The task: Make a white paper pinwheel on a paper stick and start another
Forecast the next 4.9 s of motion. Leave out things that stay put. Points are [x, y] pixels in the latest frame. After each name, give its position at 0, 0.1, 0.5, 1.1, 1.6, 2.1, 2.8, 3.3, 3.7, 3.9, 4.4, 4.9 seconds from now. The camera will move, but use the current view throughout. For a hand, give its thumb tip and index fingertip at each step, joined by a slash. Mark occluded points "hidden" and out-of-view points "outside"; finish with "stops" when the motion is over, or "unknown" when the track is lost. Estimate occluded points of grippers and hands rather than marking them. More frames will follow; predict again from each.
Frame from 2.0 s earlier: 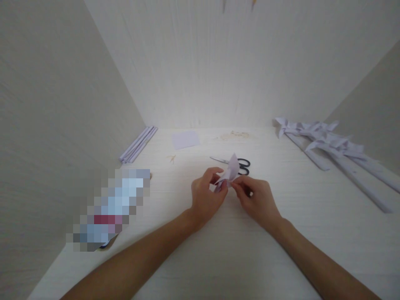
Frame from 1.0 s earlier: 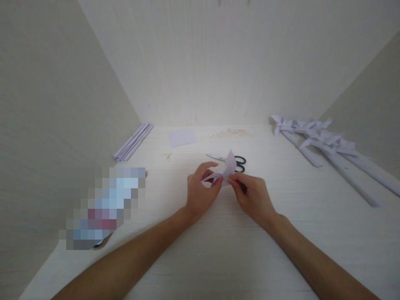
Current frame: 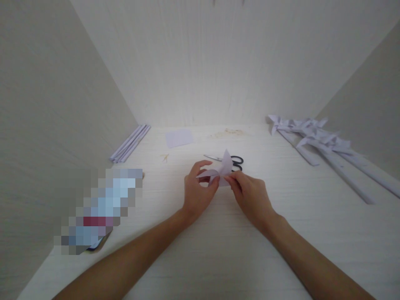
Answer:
right hand: [227, 178]/[228, 183] [226, 178]/[229, 184] [227, 179]/[226, 186] [228, 178]/[220, 181] [222, 186]/[221, 189] [229, 178]/[228, 181] [226, 179]/[227, 185] [225, 179]/[228, 187] [225, 178]/[231, 186] [226, 176]/[234, 189] [226, 177]/[225, 184] [229, 176]/[227, 180]

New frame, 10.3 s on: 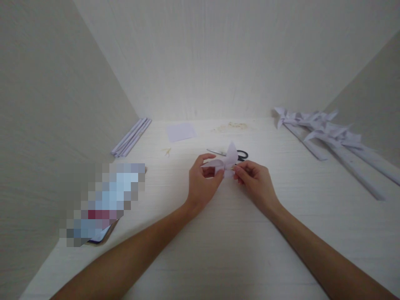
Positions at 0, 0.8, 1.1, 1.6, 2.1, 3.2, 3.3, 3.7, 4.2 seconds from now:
left hand: [224, 171]/[216, 158] [221, 166]/[219, 159] [220, 164]/[223, 163] [222, 163]/[221, 167] [225, 168]/[219, 159] [225, 169]/[227, 163] stops
right hand: [233, 166]/[235, 173] [238, 167]/[237, 172] [237, 168]/[236, 172] [237, 169]/[235, 174] [237, 169]/[233, 173] [233, 170]/[234, 176] [233, 171]/[234, 177] [233, 170]/[234, 175] [232, 170]/[235, 181]

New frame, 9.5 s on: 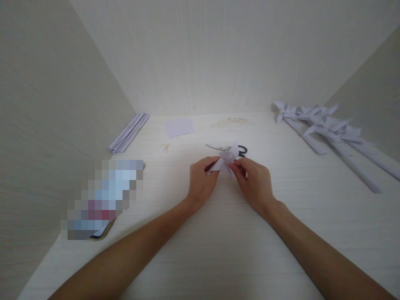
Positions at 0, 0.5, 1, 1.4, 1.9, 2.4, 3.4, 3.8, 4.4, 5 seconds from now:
white paper pinwheel head: [226, 160] [224, 158] [227, 158] [226, 159] [223, 159] [225, 158] [228, 158] [230, 158] [235, 156] [239, 155]
left hand: [220, 164]/[225, 159] [219, 163]/[224, 156] [223, 161]/[230, 161] [221, 160]/[226, 155] [218, 159]/[222, 154] [221, 160]/[226, 157] [225, 163]/[228, 157] [227, 166]/[228, 156] [229, 169]/[235, 155] [229, 175]/[238, 154]
right hand: [230, 164]/[232, 170] [232, 166]/[233, 169] [234, 165]/[236, 169] [234, 165]/[236, 170] [231, 168]/[233, 172] [230, 168]/[231, 172] [232, 167]/[232, 172] [232, 166]/[233, 171] [237, 164]/[234, 167] [239, 161]/[239, 168]

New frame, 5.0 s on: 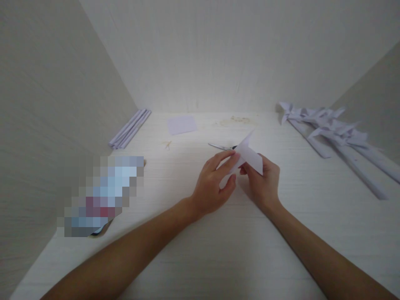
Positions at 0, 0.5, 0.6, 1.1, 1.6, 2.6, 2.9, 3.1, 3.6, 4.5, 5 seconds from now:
white paper pinwheel head: [244, 155] [245, 154] [246, 154] [245, 155] [245, 160] [232, 164] [231, 166] [228, 162] [228, 164] [227, 164] [229, 171]
left hand: [234, 176]/[243, 154] [233, 177]/[246, 156] [233, 177]/[246, 156] [233, 176]/[244, 156] [234, 174]/[245, 155] [227, 170]/[231, 170] [225, 169]/[229, 172] [222, 164]/[227, 168] [223, 168]/[229, 174] [227, 169]/[229, 177] [236, 175]/[231, 182]
right hand: [244, 162]/[243, 168] [243, 162]/[244, 171] [244, 163]/[244, 171] [246, 164]/[244, 171] [244, 164]/[241, 166] [239, 170]/[231, 172] [235, 169]/[231, 172] [237, 165]/[234, 166] [240, 164]/[237, 168] [233, 167]/[233, 171] [242, 165]/[234, 159]

